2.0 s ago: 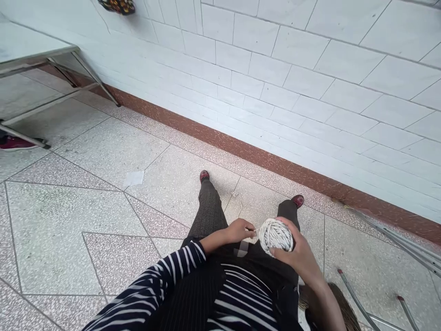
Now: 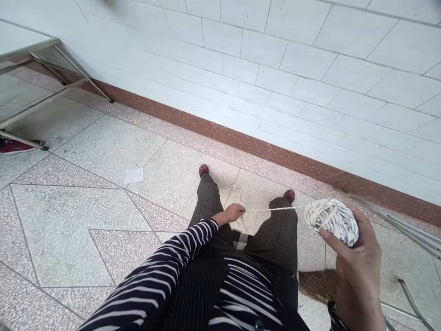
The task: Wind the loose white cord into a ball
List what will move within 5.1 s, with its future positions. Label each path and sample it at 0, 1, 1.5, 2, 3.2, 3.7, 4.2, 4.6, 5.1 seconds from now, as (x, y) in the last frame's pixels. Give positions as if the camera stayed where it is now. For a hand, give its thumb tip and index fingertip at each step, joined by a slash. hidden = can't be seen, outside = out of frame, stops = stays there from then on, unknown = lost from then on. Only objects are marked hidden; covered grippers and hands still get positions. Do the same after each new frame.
ball of white cord: (332, 222) (299, 219) (267, 234) (296, 227) (349, 217) (381, 212) (337, 199) (291, 194) (272, 201)
right hand: (320, 226)/(344, 206) (297, 230)/(306, 202) (266, 254)/(269, 212) (293, 238)/(301, 204) (340, 224)/(368, 202) (372, 214)/(402, 201) (325, 206)/(350, 184) (282, 202)/(293, 180) (269, 209)/(274, 193)

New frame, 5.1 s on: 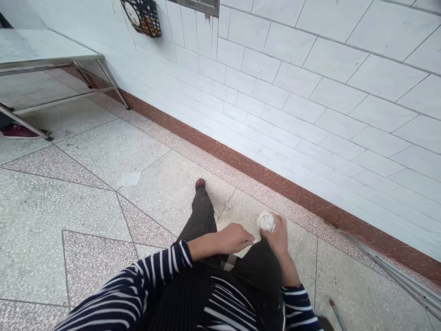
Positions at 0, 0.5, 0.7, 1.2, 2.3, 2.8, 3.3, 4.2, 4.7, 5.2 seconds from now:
ball of white cord: (266, 222) (260, 247) (259, 242) (255, 249) (283, 226) (300, 210) (247, 242) (262, 242) (267, 243) (271, 246)
left hand: (251, 242)/(245, 248) (249, 239)/(248, 245) (248, 237)/(245, 244) (238, 244)/(242, 249) (239, 229)/(236, 232) (248, 233)/(244, 240) (252, 223)/(249, 230) (244, 233)/(240, 236) (242, 233)/(240, 232) (232, 215)/(231, 221)
right hand: (262, 230)/(269, 215) (265, 257)/(264, 233) (268, 249)/(263, 229) (267, 260)/(256, 229) (286, 233)/(290, 216) (295, 214)/(309, 203) (259, 229)/(256, 222) (269, 251)/(261, 226) (274, 252)/(271, 225) (278, 257)/(274, 230)

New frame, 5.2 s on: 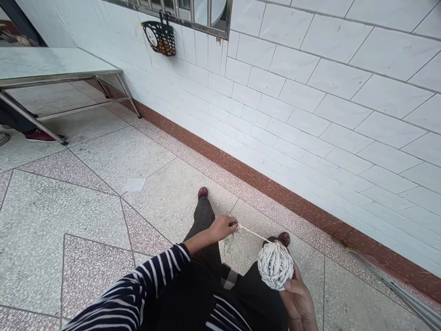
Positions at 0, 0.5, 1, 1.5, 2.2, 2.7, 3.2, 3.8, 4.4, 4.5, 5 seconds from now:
ball of white cord: (276, 265) (293, 268) (303, 256) (292, 250) (325, 250) (318, 246) (321, 239) (325, 255) (314, 242) (317, 236) (304, 233)
left hand: (235, 227)/(234, 234) (238, 214)/(237, 220) (245, 199)/(246, 204) (255, 197)/(254, 204) (248, 199)/(248, 205) (264, 204)/(262, 208) (269, 246)/(271, 238) (265, 219)/(268, 219) (249, 203)/(248, 207) (247, 206)/(247, 210) (265, 214)/(264, 220)
right hand: (283, 278)/(279, 247) (303, 284)/(295, 248) (310, 267)/(309, 239) (297, 262)/(298, 237) (333, 262)/(332, 239) (324, 256)/(326, 239) (327, 250)/(328, 226) (334, 267)/(332, 246) (321, 250)/(322, 237) (324, 243)/(324, 233) (309, 239)/(311, 230)

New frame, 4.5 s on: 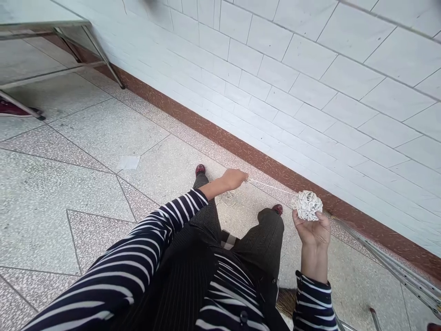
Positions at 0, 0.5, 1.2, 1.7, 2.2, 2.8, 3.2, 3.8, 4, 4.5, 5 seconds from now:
ball of white cord: (308, 205) (297, 202) (307, 205) (321, 218) (346, 214) (348, 201) (333, 201) (328, 198) (323, 208) (312, 235) (278, 233)
left hand: (244, 180)/(243, 184) (261, 187)/(259, 192) (258, 168)/(258, 175) (245, 171)/(247, 176) (244, 171)/(243, 177) (260, 200)/(257, 208) (270, 220)/(272, 218) (265, 227)/(258, 229) (266, 214)/(268, 212) (256, 189)/(254, 193) (262, 188)/(259, 194)
right hand: (314, 210)/(315, 202) (301, 208)/(303, 200) (313, 215)/(315, 198) (326, 228)/(320, 204) (357, 226)/(358, 208) (356, 213)/(359, 191) (342, 216)/(343, 189) (336, 210)/(340, 188) (330, 219)/(332, 191) (321, 243)/(313, 215) (285, 241)/(275, 212)

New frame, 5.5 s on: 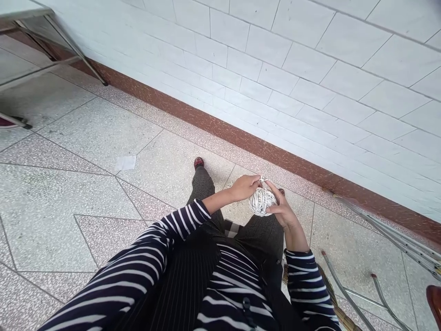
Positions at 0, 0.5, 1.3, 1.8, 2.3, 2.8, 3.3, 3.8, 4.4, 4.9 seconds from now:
ball of white cord: (263, 201) (257, 203) (259, 204) (257, 204) (274, 201) (290, 197) (314, 182) (336, 190) (307, 194) (308, 201)
left hand: (259, 182)/(262, 188) (255, 186)/(258, 181) (253, 186)/(249, 194) (258, 187)/(260, 187) (248, 181)/(248, 186) (240, 168)/(241, 173) (233, 163)/(234, 169) (227, 167)/(227, 171) (266, 195)/(263, 197) (262, 185)/(260, 189)
right hand: (265, 209)/(264, 181) (261, 209)/(255, 185) (262, 214)/(256, 190) (260, 211)/(254, 193) (278, 209)/(279, 176) (296, 205)/(295, 187) (319, 191)/(319, 172) (345, 202)/(347, 178) (317, 208)/(317, 179) (313, 209)/(316, 195)

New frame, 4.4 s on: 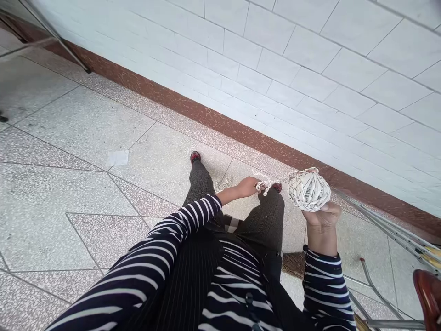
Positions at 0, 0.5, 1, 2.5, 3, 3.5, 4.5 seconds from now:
ball of white cord: (309, 189) (308, 195) (298, 181) (310, 186) (291, 206) (277, 211) (288, 195)
left hand: (266, 189)/(262, 191) (263, 180)/(260, 184) (248, 177)/(247, 186) unknown
right hand: (318, 203)/(319, 174) (313, 204)/(315, 190) (296, 182)/(301, 179) (316, 198)/(314, 166) (297, 219)/(289, 188) (279, 218)/(276, 199) (289, 196)/(291, 185)

